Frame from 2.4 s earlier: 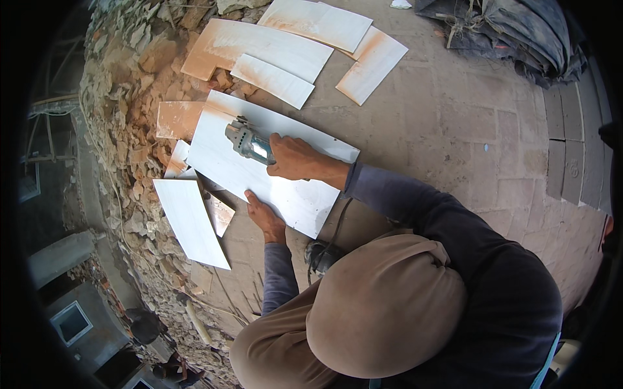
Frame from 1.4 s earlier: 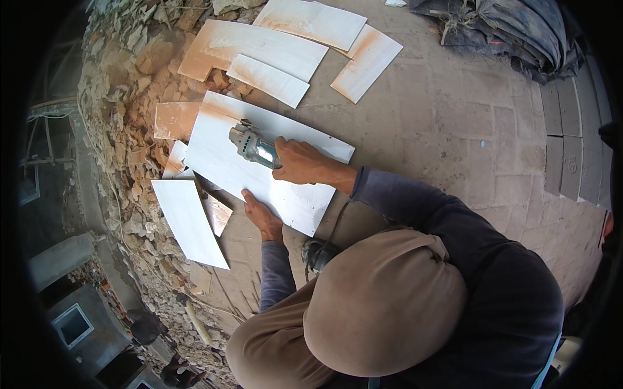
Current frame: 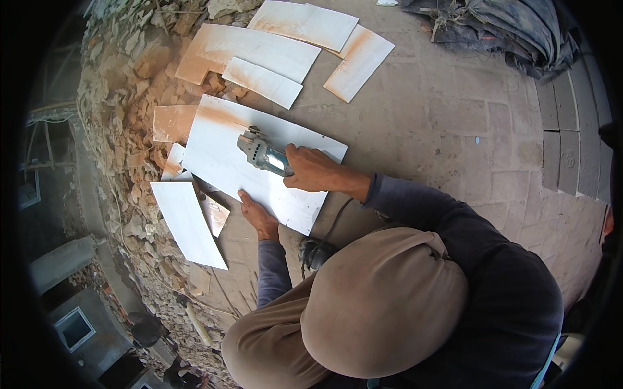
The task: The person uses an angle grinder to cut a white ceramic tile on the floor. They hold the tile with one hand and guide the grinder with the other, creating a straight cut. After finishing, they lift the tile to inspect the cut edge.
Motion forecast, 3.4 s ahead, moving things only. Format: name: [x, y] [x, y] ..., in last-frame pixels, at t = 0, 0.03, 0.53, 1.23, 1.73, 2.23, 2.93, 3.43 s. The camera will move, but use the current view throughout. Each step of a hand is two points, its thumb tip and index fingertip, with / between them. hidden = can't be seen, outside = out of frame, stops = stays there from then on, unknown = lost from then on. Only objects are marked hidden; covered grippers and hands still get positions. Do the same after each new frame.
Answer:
angle grinder: [265, 155] [265, 155] [269, 156] [274, 159] [279, 161] [284, 163] [289, 164] [282, 161]
right hand: [292, 180]/[297, 159] [293, 180]/[298, 159] [297, 182]/[302, 161] [303, 185]/[308, 163] [309, 186]/[313, 164] [314, 187]/[317, 167] [320, 190]/[324, 170] [310, 188]/[316, 167]

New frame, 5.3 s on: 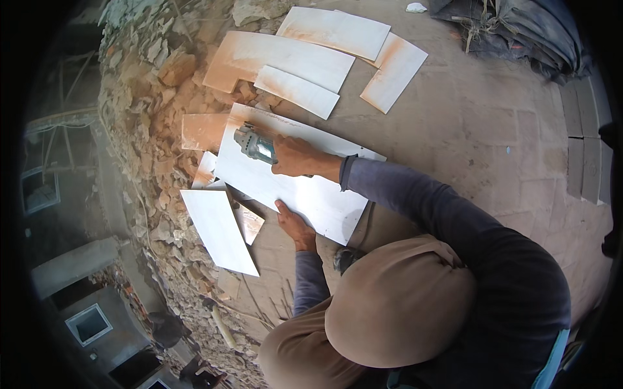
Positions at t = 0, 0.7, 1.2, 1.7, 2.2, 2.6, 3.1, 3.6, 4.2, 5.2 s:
angle grinder: [256, 145] [242, 139] [231, 134] [223, 130] [223, 130] [224, 130] [227, 132] [231, 133] [234, 135] [241, 140]
right hand: [278, 169]/[283, 148] [261, 159]/[267, 145] [249, 153]/[257, 143] [240, 150]/[245, 135] [241, 148]/[245, 138] [244, 148]/[247, 139] [246, 152]/[251, 141] [248, 155]/[254, 140] [252, 157]/[258, 140] [260, 160]/[266, 144]

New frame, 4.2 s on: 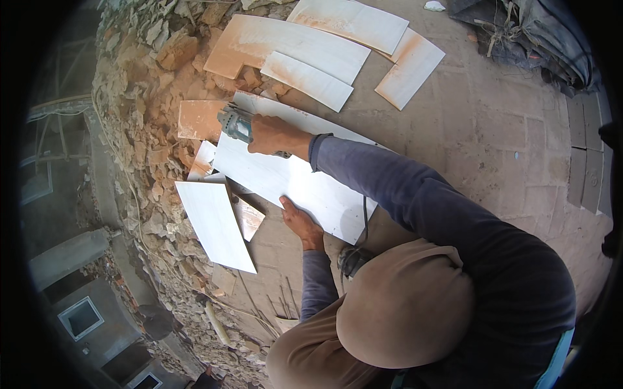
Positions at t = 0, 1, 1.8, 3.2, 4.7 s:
angle grinder: [237, 124] [245, 129] [254, 132] [266, 139] [278, 144]
right hand: [256, 148]/[262, 131] [265, 152]/[271, 134] [274, 155]/[279, 135] [289, 163]/[293, 141] [304, 170]/[307, 147]

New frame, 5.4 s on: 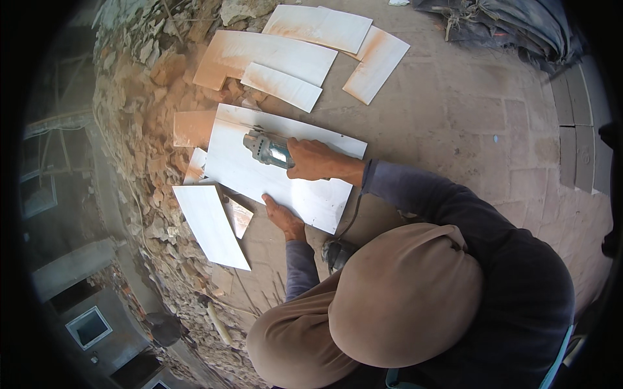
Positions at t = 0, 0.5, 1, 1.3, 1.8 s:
angle grinder: [269, 150] [281, 154] [277, 153] [262, 148] [269, 151]
right hand: [295, 172]/[298, 153] [310, 178]/[311, 157] [303, 176]/[306, 155] [286, 168]/[290, 149] [295, 173]/[298, 152]

